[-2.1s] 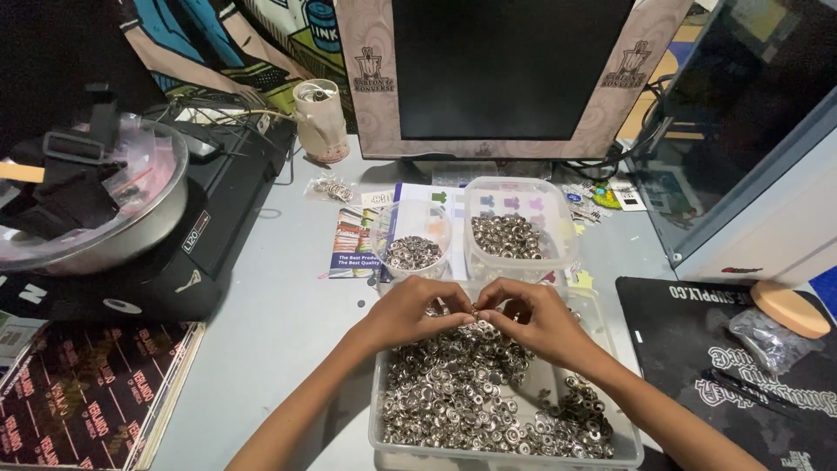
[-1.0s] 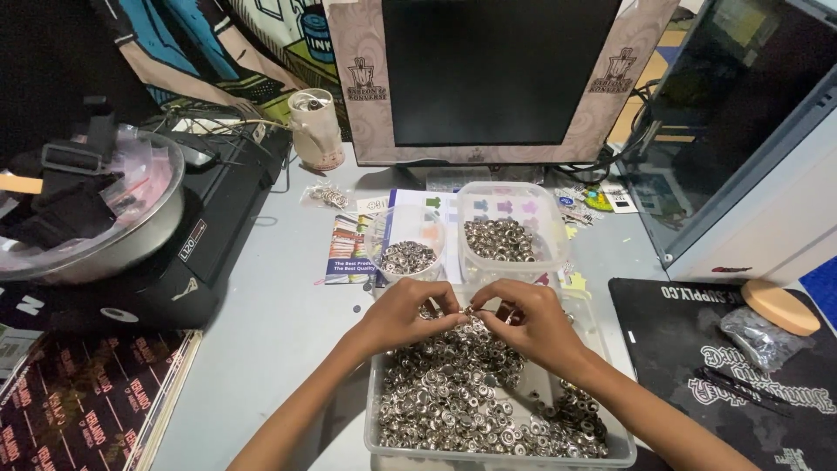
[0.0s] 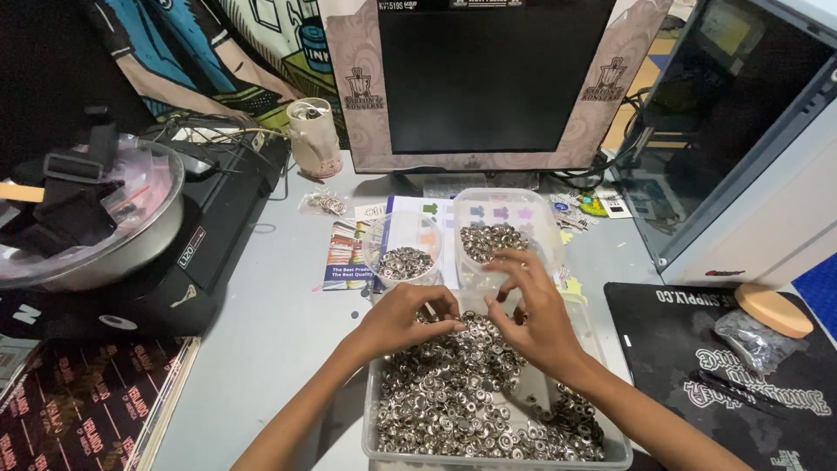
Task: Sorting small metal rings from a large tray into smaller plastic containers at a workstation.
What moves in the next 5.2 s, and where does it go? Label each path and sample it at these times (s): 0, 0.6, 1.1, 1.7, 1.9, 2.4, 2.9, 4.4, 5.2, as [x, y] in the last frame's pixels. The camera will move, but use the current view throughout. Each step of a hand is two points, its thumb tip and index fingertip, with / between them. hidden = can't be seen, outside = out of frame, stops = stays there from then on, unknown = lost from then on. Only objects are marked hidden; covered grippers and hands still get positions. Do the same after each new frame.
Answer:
left hand: [458, 331]/[456, 318] [457, 330]/[460, 322] [457, 331]/[457, 326] [446, 344]/[449, 334] [439, 340]/[446, 333] [443, 337]/[453, 332] [446, 338]/[453, 333] [455, 323]/[455, 324] [447, 345]/[433, 341]
right hand: [490, 301]/[483, 269] [475, 334]/[460, 321] [472, 336]/[461, 326] [496, 297]/[508, 227] [486, 306]/[474, 277] [484, 353]/[471, 340] [486, 377]/[467, 362] [475, 330]/[465, 322] [460, 335]/[450, 328]

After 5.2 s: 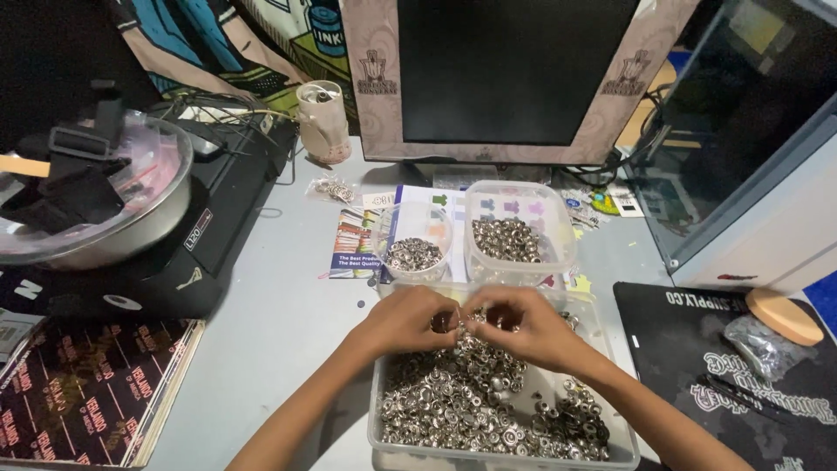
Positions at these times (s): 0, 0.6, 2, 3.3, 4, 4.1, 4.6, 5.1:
left hand: [455, 340]/[440, 335] [460, 315]/[457, 311] [462, 324]/[461, 318] [455, 338]/[458, 333] [441, 335]/[455, 331] stops
right hand: [470, 331]/[460, 323] [465, 309]/[460, 294] [481, 374]/[459, 353] [505, 314]/[492, 303] [514, 319]/[487, 312] [500, 341]/[477, 335] [498, 349]/[484, 348] [542, 261]/[534, 242]

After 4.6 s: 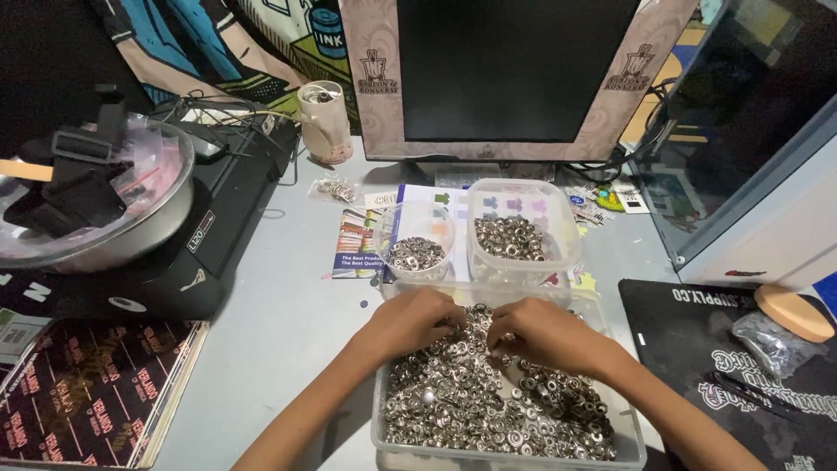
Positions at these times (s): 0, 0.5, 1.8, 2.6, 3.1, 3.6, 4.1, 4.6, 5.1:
small metal ring: hidden hidden hidden hidden hidden [487, 339] [543, 260] hidden hidden
right hand: [503, 348]/[488, 347] [545, 259]/[538, 240] [513, 339]/[506, 333] [539, 256]/[533, 244] [503, 349]/[492, 344] [500, 336]/[486, 340] [549, 272]/[540, 250] [515, 400]/[515, 397] [482, 321]/[473, 320]

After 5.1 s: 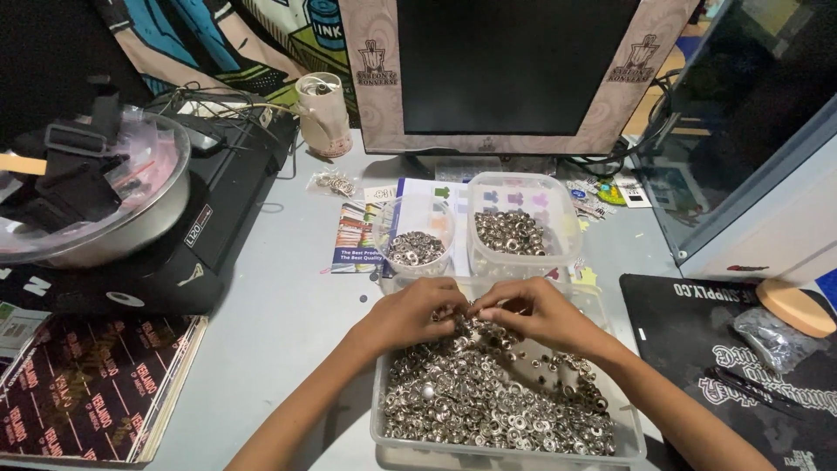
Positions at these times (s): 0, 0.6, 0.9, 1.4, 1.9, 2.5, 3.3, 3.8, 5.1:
small metal ring: [472, 314] [477, 307] [429, 241] hidden hidden hidden hidden hidden hidden
left hand: [452, 326]/[461, 315] [472, 308]/[472, 302] [425, 247]/[423, 241] [454, 285]/[463, 271] [473, 314]/[469, 300] [477, 317]/[474, 306] [449, 262]/[441, 232] [462, 301]/[466, 296] [470, 315]/[469, 306]
right hand: [483, 316]/[473, 315] [491, 317]/[485, 309] [492, 352]/[466, 337] [498, 364]/[481, 352] [481, 327]/[485, 311] [485, 321]/[477, 292] [476, 439]/[444, 420] [545, 360]/[537, 363] [486, 326]/[477, 317]

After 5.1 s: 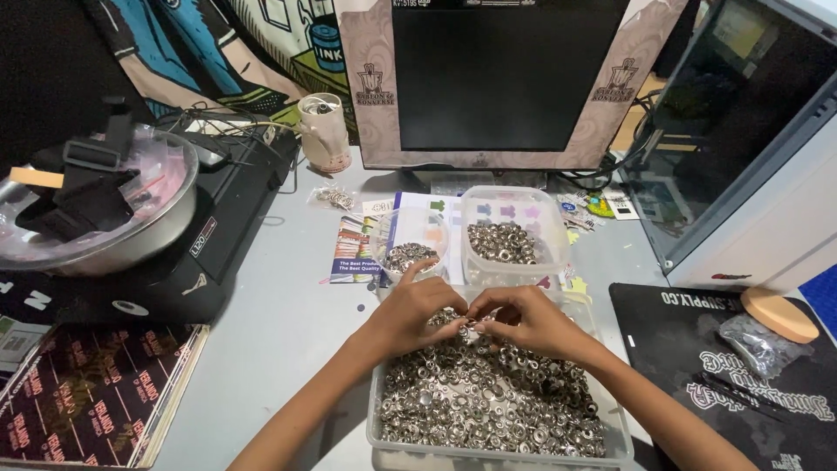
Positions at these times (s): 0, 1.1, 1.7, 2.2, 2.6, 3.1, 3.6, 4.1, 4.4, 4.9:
small metal ring: hidden hidden hidden hidden [481, 346] [483, 313] [488, 320] [478, 313] [414, 251] hidden
left hand: [464, 321]/[463, 313] [451, 292]/[457, 286] [450, 296]/[462, 277] [460, 304]/[471, 290] [474, 310]/[478, 306] [479, 315]/[483, 299] [479, 329]/[483, 307] [471, 318]/[478, 301] [409, 254]/[416, 250] [464, 304]/[473, 297]
right hand: [480, 332]/[471, 323] [512, 289]/[502, 281] [457, 431]/[455, 424] [510, 360]/[504, 350] [481, 353]/[475, 341] [481, 331]/[487, 316] [486, 331]/[493, 319] [486, 334]/[489, 325] [482, 391]/[476, 373] [474, 385]/[474, 375]

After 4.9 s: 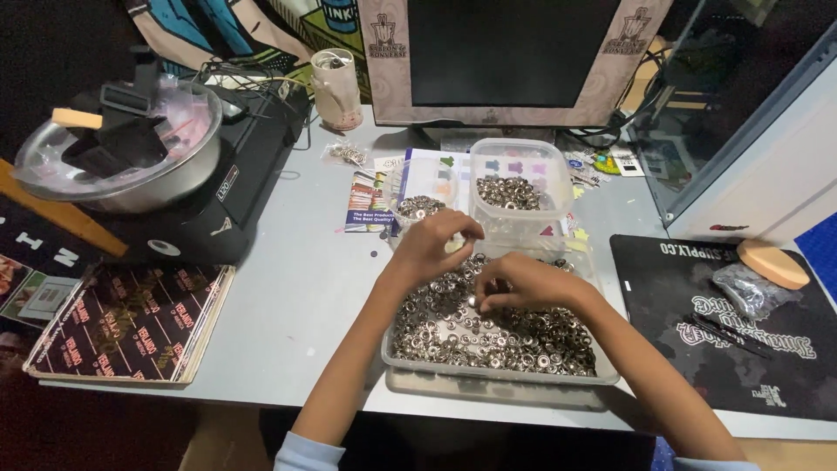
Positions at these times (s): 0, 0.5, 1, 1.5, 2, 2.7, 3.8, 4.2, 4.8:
small metal ring: [479, 306] [484, 264] [490, 254] [427, 190] hidden hidden hidden hidden hidden
small metal ring: hidden hidden hidden hidden hidden hidden [493, 252] [448, 206] hidden
left hand: [473, 244]/[481, 238] [485, 271]/[491, 247] [486, 267]/[490, 254] [424, 192]/[423, 191] [437, 193]/[436, 172] [481, 253]/[486, 246] [483, 262]/[490, 246] [446, 209]/[449, 203] [470, 232]/[478, 226]
right hand: [480, 314]/[481, 307] [485, 269]/[484, 266] [494, 262]/[491, 242] [490, 271]/[485, 266] [492, 314]/[485, 302] [502, 318]/[496, 308] [491, 256]/[485, 248] [494, 281]/[485, 271] [499, 306]/[495, 298]

